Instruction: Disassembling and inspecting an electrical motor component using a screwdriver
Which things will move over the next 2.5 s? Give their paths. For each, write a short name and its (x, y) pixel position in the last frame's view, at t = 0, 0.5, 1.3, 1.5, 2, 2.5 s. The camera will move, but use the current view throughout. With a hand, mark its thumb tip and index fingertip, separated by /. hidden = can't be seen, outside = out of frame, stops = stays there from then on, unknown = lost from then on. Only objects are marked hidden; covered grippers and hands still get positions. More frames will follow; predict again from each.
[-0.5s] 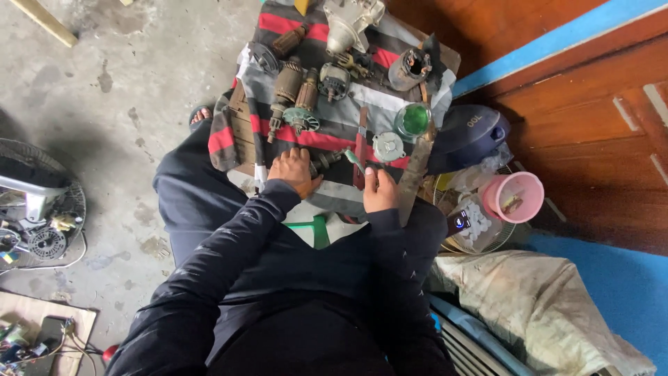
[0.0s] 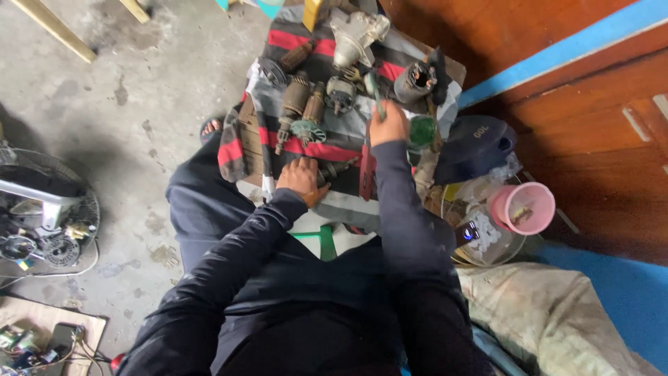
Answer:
green toothbrush: (377, 96) (384, 86) (431, 139) (425, 137) (442, 136) (440, 144)
small yellowish fork lever: (354, 75) (369, 84) (342, 181) stops
left hand: (327, 188)/(313, 167) (336, 186)/(327, 164) (342, 187)/(343, 181) (342, 190)/(342, 182) stops
right hand: (375, 109)/(381, 108) (376, 99)/(385, 96) (435, 156)/(433, 154) (434, 150)/(435, 146) (448, 152)/(451, 152) (447, 161)/(445, 163)

